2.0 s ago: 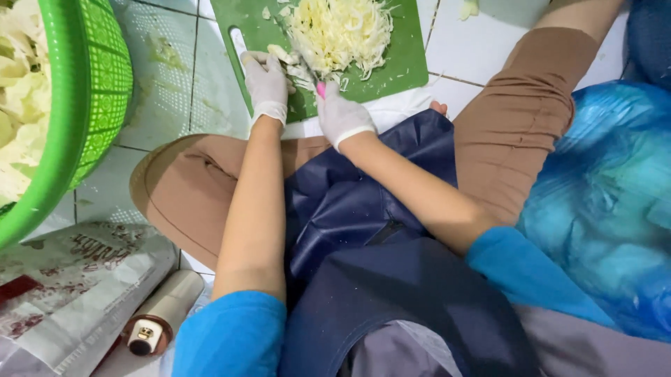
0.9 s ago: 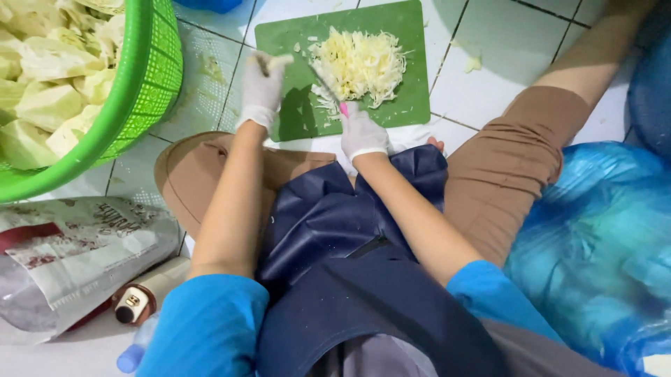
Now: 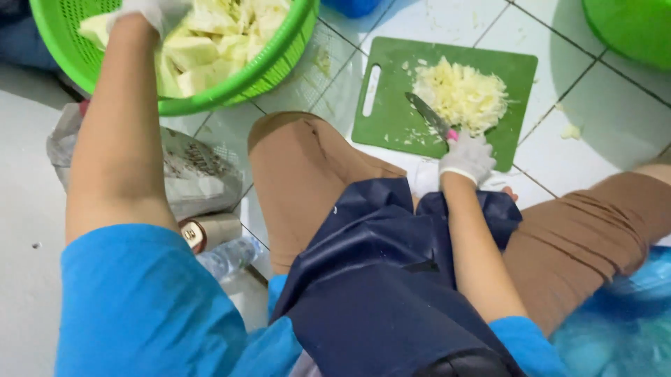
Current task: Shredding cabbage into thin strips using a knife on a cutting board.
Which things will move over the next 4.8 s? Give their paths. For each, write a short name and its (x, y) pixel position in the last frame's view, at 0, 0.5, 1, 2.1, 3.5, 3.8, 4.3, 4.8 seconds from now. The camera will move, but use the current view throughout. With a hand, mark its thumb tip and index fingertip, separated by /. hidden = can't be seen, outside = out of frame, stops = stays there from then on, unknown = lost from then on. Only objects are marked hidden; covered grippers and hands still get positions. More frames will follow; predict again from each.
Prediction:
pink-handled knife: (433, 118) (443, 115) (432, 128) (437, 106) (421, 114) (423, 120) (420, 128) (435, 119)
large cabbage wedge: (97, 29) outside (287, 26) (403, 98) (421, 105) (422, 103) (432, 104) (403, 122)
left hand: (199, 4)/outside (161, 21)/(105, 2) (244, 4)/(258, 11) (402, 97)/(380, 87) (411, 86)/(400, 88) (413, 85)/(403, 87) (420, 83)/(410, 82) (399, 110)/(379, 98)
right hand: (451, 140)/(464, 137) (454, 142)/(458, 145) (446, 152)/(456, 153) (438, 134)/(444, 139) (434, 133)/(419, 154) (421, 144)/(427, 151) (421, 145)/(417, 145) (434, 145)/(442, 146)

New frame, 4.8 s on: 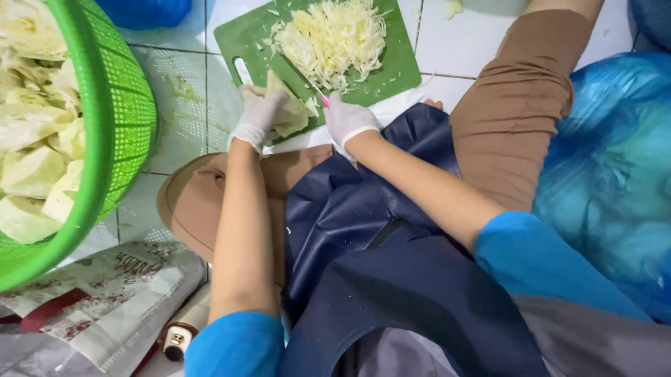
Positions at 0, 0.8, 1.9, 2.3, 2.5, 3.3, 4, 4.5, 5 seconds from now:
pink-handled knife: (311, 85) (303, 87) (309, 100) (303, 97) (304, 96) (304, 103) (303, 103) (295, 87) (293, 92)
large cabbage wedge: (286, 107) (283, 82) (283, 76) (286, 95) (287, 94) (280, 93) (270, 83) (271, 79) (276, 91)
left hand: (282, 91)/(258, 91) (286, 86)/(265, 72) (290, 85)/(268, 73) (268, 75)/(272, 84) (277, 74)/(268, 69) (283, 85)/(274, 81) (285, 97)/(264, 87) (284, 95)/(263, 82) (260, 78)/(245, 70)
right hand: (327, 110)/(338, 104) (320, 111)/(331, 111) (320, 105)/(325, 120) (321, 125)/(335, 125) (318, 103)/(323, 121) (319, 118)/(327, 118) (324, 124)/(329, 120) (318, 115)/(326, 113) (318, 115)/(330, 128)

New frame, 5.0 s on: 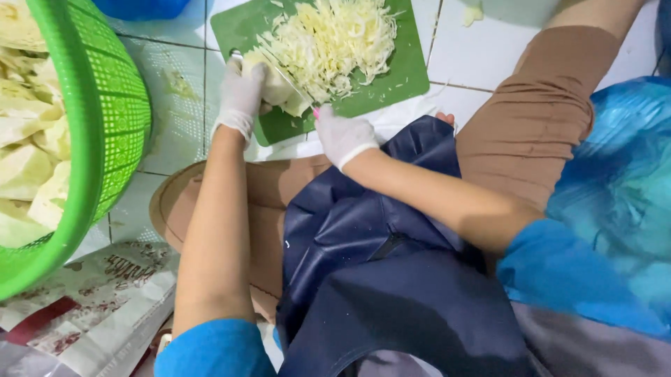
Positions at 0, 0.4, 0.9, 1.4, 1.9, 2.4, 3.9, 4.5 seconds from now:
pink-handled knife: (295, 87) (293, 75) (299, 88) (296, 76) (295, 66) (300, 70) (296, 88) (295, 90)
large cabbage wedge: (276, 84) (269, 73) (267, 68) (271, 77) (271, 85) (276, 84) (276, 86) (275, 89)
left hand: (260, 69)/(243, 59) (255, 62)/(242, 51) (255, 60)/(238, 45) (259, 75)/(244, 59) (257, 78)/(242, 59) (264, 84)/(250, 64) (274, 98)/(248, 76) (270, 99)/(252, 72)
right hand: (321, 114)/(333, 126) (313, 104)/(326, 96) (315, 111)/(327, 111) (321, 95)/(323, 94) (324, 87)/(329, 82) (319, 95)/(334, 92) (316, 114)/(333, 110) (316, 103)/(328, 114)

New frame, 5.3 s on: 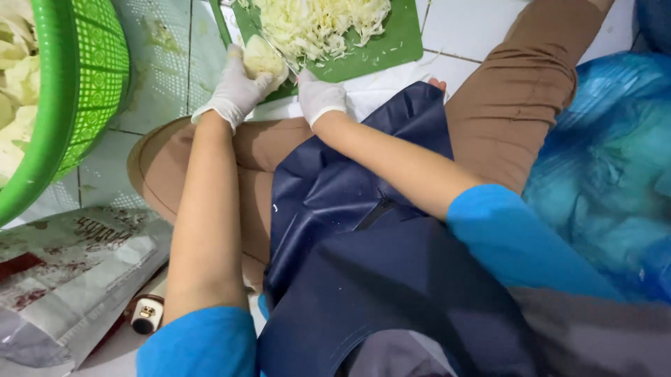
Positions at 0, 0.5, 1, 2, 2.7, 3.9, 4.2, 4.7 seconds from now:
pink-handled knife: (285, 61) (300, 56) (301, 65) (290, 58) (292, 60) (295, 57) (293, 51) (298, 59)
large cabbage wedge: (264, 61) (276, 58) (278, 54) (277, 59) (278, 56) (275, 53) stops
left hand: (265, 78)/(248, 52) (285, 68)/(264, 56) (274, 67)/(259, 45) (270, 72)/(265, 53) (269, 70)/(268, 40) (268, 72)/(262, 46) (270, 73)/(259, 47) (270, 62)/(267, 44)
right hand: (308, 77)/(311, 89) (326, 90)/(334, 81) (314, 78)/(323, 84) (314, 90)/(331, 88) (313, 87)/(322, 92) (311, 81)/(325, 79) (310, 84)/(326, 80) (315, 85)/(324, 78)

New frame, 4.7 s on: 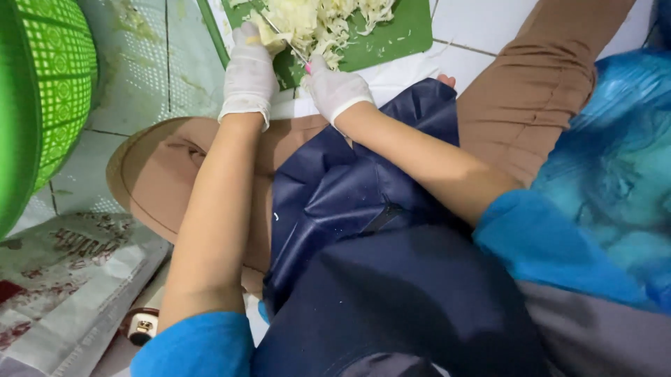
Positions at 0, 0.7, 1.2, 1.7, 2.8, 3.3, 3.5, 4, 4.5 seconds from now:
pink-handled knife: (290, 46) (291, 48) (277, 49) (286, 42) (285, 51) (276, 54) (282, 49) (274, 46) (273, 51)
large cabbage wedge: (268, 35) (268, 23) (264, 45) (267, 39) (264, 32) (260, 41) (263, 41) (254, 36) (257, 45)
left hand: (259, 48)/(255, 27) (258, 30)/(255, 19) (256, 61)/(255, 46) (257, 59)/(252, 45) (257, 45)/(255, 36) (258, 51)/(259, 47) (262, 62)/(256, 50) (251, 45)/(251, 39) (250, 63)/(253, 38)
right hand: (310, 77)/(319, 67) (307, 59)/(312, 68) (304, 83)/(317, 70) (307, 76)/(323, 65) (302, 78)/(312, 68) (306, 86)/(313, 79) (305, 81)/(317, 74) (295, 83)/(310, 77) (294, 80)/(313, 74)

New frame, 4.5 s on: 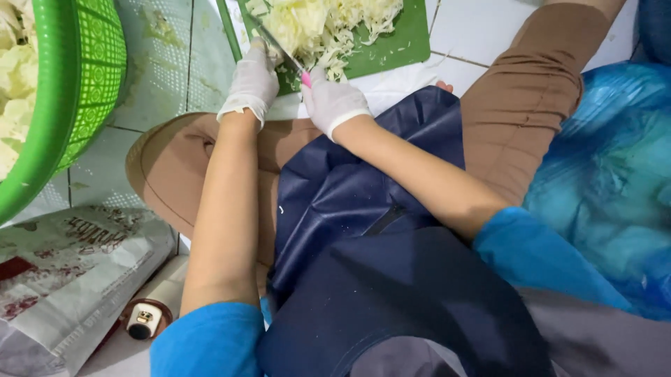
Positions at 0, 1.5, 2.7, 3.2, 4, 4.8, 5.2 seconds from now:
pink-handled knife: (286, 58) (322, 35) (336, 75) (318, 32) (299, 99) (336, 64) (333, 93)
large cabbage wedge: (270, 52) outside hidden hidden hidden hidden hidden
left hand: (263, 69)/(267, 46) outside (315, 24)/outside (303, 11)/outside (161, 18)/outside (262, 5)/outside (230, 5)/outside
right hand: (305, 85)/(322, 81) (342, 88)/(354, 82) (342, 66)/(347, 27) (329, 64)/(343, 13) (302, 113)/(305, 97) (351, 71)/(349, 61) (354, 91)/(348, 86)

